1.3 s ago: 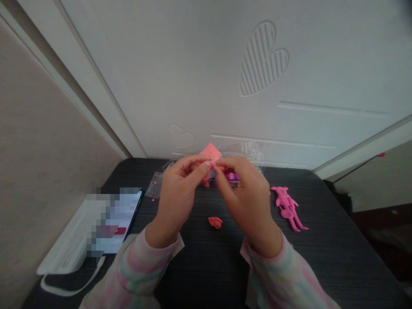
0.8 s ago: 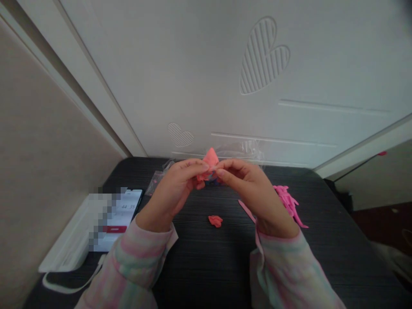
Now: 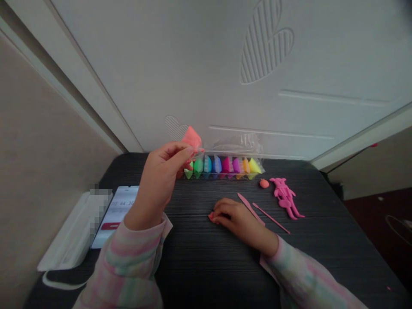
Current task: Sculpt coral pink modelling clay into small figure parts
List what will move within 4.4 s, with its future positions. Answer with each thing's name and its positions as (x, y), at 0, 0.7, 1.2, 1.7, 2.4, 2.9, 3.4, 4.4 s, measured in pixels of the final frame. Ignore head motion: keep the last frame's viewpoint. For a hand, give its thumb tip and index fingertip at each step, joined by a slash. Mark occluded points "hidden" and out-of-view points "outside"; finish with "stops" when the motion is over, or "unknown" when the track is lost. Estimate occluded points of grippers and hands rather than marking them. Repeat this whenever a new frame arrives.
large piece of coral pink clay: (192, 140) (209, 157) (219, 155) (221, 162) (220, 167) (227, 158) (217, 146) (215, 143)
small clear plastic bag of coral clay: (194, 145) (209, 158) (220, 159) (222, 164) (220, 168) (228, 157) (218, 152) (215, 151)
left hand: (195, 151)/(196, 155) (208, 153)/(211, 160) (220, 162)/(221, 165) (223, 165)/(221, 167) (221, 169)/(220, 180) (226, 173)/(220, 161) (217, 164)/(212, 152) (205, 161)/(209, 156)
right hand: (212, 219)/(212, 223) (226, 194)/(222, 184) (226, 163)/(221, 154) (226, 166)/(221, 168) (224, 176)/(220, 168) (237, 160)/(235, 159) (224, 163)/(223, 161) (223, 163)/(221, 162)

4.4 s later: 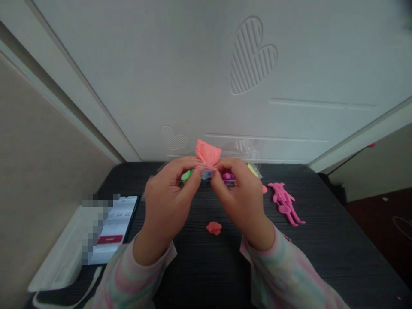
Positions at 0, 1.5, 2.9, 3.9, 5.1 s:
large piece of coral pink clay: (208, 153) (212, 165) (211, 168) (214, 162) (211, 169)
left hand: (199, 171)/(202, 166) (206, 166)/(203, 168) (203, 170)/(203, 166) (204, 169)/(205, 167) (207, 175)/(206, 172)
right hand: (217, 172)/(214, 172) (223, 172)/(239, 173) (217, 179)/(217, 178) stops

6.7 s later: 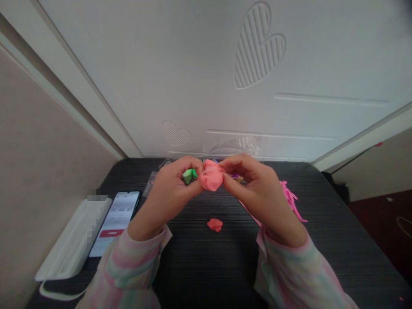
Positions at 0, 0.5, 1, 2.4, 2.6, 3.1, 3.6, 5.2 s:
large piece of coral pink clay: (211, 176) (212, 177) (203, 176) (220, 197) (223, 198) (227, 191) (215, 184) (180, 194)
small clear plastic bag of coral clay: (212, 168) (211, 170) (209, 169) (214, 180) (217, 180) (221, 172) (215, 167) (207, 179)
left hand: (207, 180)/(201, 179) (205, 177)/(199, 183) (205, 173)/(211, 165) (212, 183)/(212, 173) (212, 186)/(217, 185) (219, 179)/(224, 184) (214, 171)/(218, 175) (205, 168)/(202, 179)
right hand: (219, 177)/(216, 169) (218, 177)/(218, 176) (216, 179)/(212, 180) (222, 178)/(220, 182) (223, 177)/(221, 181) (226, 167)/(220, 168) (221, 169)/(216, 169) (209, 185)/(209, 190)

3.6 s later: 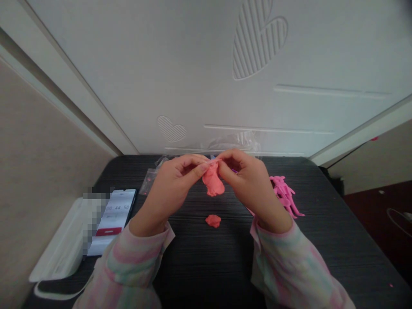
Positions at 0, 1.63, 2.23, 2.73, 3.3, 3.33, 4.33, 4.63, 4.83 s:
large piece of coral pink clay: (213, 180) (176, 191) (191, 154) (189, 162) (192, 164) (191, 164) (206, 165) (212, 167) (209, 164)
small clear plastic bag of coral clay: (213, 163) (204, 176) (219, 156) (221, 165) (220, 163) (220, 165) (218, 159) (223, 163) (224, 161)
left hand: (212, 167)/(215, 171) (202, 164)/(199, 176) (208, 164)/(200, 150) (201, 163)/(197, 151) (201, 155)/(201, 153) (200, 154)/(201, 153) (210, 177)/(214, 168) (213, 185)/(216, 190) (207, 183)/(220, 179)
right hand: (219, 165)/(214, 165) (207, 182)/(207, 187) (214, 169)/(226, 177) (210, 176)/(206, 177) (218, 168)/(209, 178) (216, 169)/(209, 180) (224, 160)/(222, 160) (229, 155)/(225, 160) (234, 149)/(231, 157)

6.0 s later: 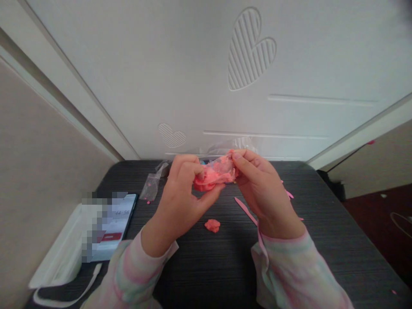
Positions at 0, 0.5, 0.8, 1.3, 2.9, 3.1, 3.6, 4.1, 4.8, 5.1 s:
large piece of coral pink clay: (205, 180) (185, 183) (190, 177) (191, 182) (137, 175) (169, 222) (221, 221) (220, 226) (210, 235) (210, 235)
small clear plastic bag of coral clay: (222, 168) (238, 160) (239, 160) (230, 167) (252, 134) (292, 130) (251, 186) (234, 202) (208, 219) (210, 217)
left hand: (216, 185)/(207, 181) (195, 183)/(192, 184) (198, 181)/(195, 147) (210, 180)/(208, 176) (163, 163)/(169, 162) (169, 176)/(175, 218) (220, 235)/(225, 214) (217, 236)/(227, 226) (198, 217)/(202, 211) (198, 219)/(195, 209)
right hand: (232, 155)/(229, 164) (255, 145)/(253, 155) (260, 147)/(254, 152) (248, 159)/(243, 157) (261, 165)/(255, 130) (299, 160)/(300, 125) (261, 204)/(254, 184) (240, 210)/(236, 199) (214, 249)/(205, 240) (225, 232)/(215, 225)

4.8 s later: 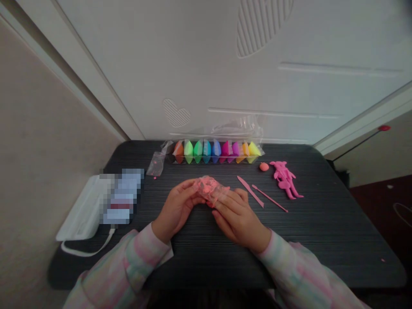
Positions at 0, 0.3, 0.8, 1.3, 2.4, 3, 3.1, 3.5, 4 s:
small clear plastic bag of coral clay: (210, 189) (213, 187) (216, 196) (219, 199) (219, 201) (218, 199) (217, 199) (216, 203) (217, 189)
left hand: (201, 186)/(205, 182) (201, 189)/(199, 180) (204, 200)/(206, 190) (205, 204)/(212, 195) (210, 205)/(212, 197) (211, 207)/(212, 196) (208, 203)/(210, 194) (211, 210)/(217, 200) (215, 211)/(216, 208)
right hand: (216, 214)/(207, 206) (227, 199)/(217, 193) (221, 204)/(212, 204) (222, 200)/(217, 210) (217, 209)/(209, 204) (225, 211)/(207, 203) (221, 214)/(204, 201) (213, 228)/(199, 206) (213, 212)/(205, 191)

